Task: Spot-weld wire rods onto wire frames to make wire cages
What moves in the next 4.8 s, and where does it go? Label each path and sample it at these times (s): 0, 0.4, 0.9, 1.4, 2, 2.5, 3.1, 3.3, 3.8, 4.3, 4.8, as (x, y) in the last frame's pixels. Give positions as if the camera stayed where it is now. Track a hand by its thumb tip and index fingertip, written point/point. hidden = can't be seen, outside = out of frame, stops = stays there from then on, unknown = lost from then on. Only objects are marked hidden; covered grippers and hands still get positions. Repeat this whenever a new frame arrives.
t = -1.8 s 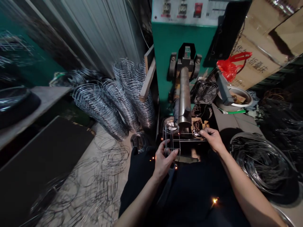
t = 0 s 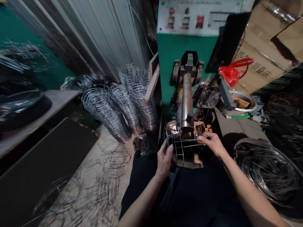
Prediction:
curved wire cage: (183, 147) (183, 146) (185, 144) (184, 145) (184, 141) (186, 145) (191, 216) (193, 209) (189, 202) (189, 191) (190, 188)
left hand: (172, 145)/(168, 137) (173, 143)/(169, 136) (172, 143)/(170, 137) (172, 143)/(169, 137) (172, 138)/(169, 132) (173, 143)/(171, 138) (181, 175)/(183, 170) (182, 170)/(183, 165) (179, 157)/(179, 159) (174, 146)/(175, 148) (174, 143)/(176, 145)
right hand: (198, 137)/(207, 142) (198, 135)/(207, 140) (204, 135)/(209, 138) (197, 139)/(203, 145) (195, 134)/(204, 139) (205, 136)/(207, 139) (193, 169)/(192, 167) (203, 172)/(199, 164) (195, 159)/(191, 155) (193, 146)/(190, 143) (194, 143)/(190, 144)

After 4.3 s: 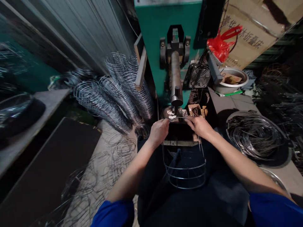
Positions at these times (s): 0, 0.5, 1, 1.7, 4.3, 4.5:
curved wire cage: (184, 156) (185, 153) (185, 153) (184, 151) (171, 135) (172, 130)
left hand: (168, 123)/(170, 125) (168, 120)/(170, 122) (167, 121)/(169, 123) (166, 121)/(168, 122) (172, 144)/(158, 134) (173, 141)/(158, 132)
right hand: (186, 121)/(183, 120) (186, 118)/(183, 119) (185, 117)/(181, 117) (183, 116)/(179, 115) unknown

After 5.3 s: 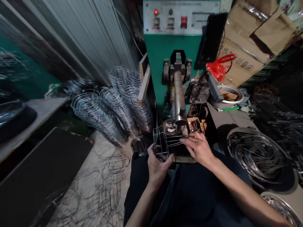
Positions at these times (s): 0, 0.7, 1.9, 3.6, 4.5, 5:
curved wire cage: (169, 142) (168, 139) (188, 169) (170, 150) (168, 144) (164, 140)
left hand: (171, 153)/(157, 145) (169, 149)/(156, 141) (147, 159)/(166, 157) (170, 167)/(157, 164) (167, 158)/(155, 155) (164, 154)/(152, 151)
right hand: (185, 143)/(180, 141) (181, 138)/(179, 136) (195, 163)/(190, 157) unknown

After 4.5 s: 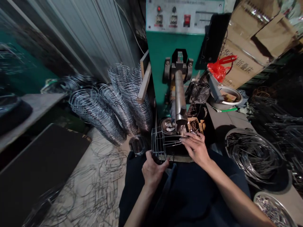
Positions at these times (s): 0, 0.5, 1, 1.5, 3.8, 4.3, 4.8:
curved wire cage: (168, 143) (164, 139) (165, 137) (164, 134) hidden hidden hidden
left hand: (166, 157)/(154, 154) (163, 153)/(151, 150) (163, 149)/(151, 145) (162, 145)/(150, 140) unknown
right hand: (184, 142)/(181, 141) (181, 138)/(176, 137) (183, 134)/(184, 138) (183, 131)/(182, 134) (253, 173)/(253, 170) (244, 164)/(246, 164) (281, 165)/(276, 161)

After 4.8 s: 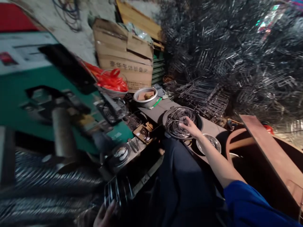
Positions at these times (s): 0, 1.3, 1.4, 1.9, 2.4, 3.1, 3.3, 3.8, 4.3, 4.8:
curved wire cage frame: (117, 194) (87, 205) (88, 203) (95, 192) (93, 185) (92, 183) (92, 182) (95, 178) (95, 175) (96, 186)
thin wire ring: (180, 125) (125, 175) (120, 174) (111, 177) (109, 170) (105, 166) (104, 165) (105, 163) hidden hidden
left hand: (119, 198)/(113, 200) (90, 218)/(86, 211) (92, 213)/(87, 207) (100, 198)/(91, 194) (96, 189)/(89, 187) (93, 183)/(87, 181) (91, 182)/(87, 179) (93, 180)/(88, 178) (101, 174)/(94, 175) (105, 188)/(93, 189)
right hand: (178, 124)/(178, 122) (134, 160)/(146, 160) (130, 159)/(144, 158) (120, 163)/(136, 157) (118, 156)/(133, 150) (116, 151)/(130, 147) (115, 150)/(129, 146) (113, 150)/(127, 147) unknown

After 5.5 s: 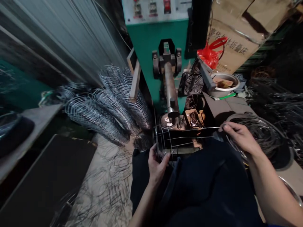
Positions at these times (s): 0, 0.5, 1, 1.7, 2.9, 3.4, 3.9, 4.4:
curved wire cage frame: (163, 142) (163, 142) (167, 142) (169, 137) (169, 142) (171, 173) (170, 148) (169, 137)
thin wire ring: (182, 144) (181, 143) (182, 142) (182, 136) (185, 139) (188, 177) (183, 150) (178, 134)
thin wire ring: (196, 130) (190, 130) (181, 135) (181, 129) (184, 135) (188, 174) (183, 144) (177, 130)
left hand: (169, 153)/(158, 144) (169, 152)/(158, 144) (170, 151)/(161, 143) (171, 144)/(163, 137) (169, 148)/(161, 140) (162, 177)/(164, 170) (167, 155)/(161, 145) (168, 141)/(161, 133)
right hand: (222, 126)/(218, 131) (211, 128)/(222, 136) (198, 130)/(203, 136) (195, 125)/(202, 132) (200, 130)/(203, 135) (198, 156)/(195, 153) (196, 144)/(201, 142) (188, 125)/(198, 127)

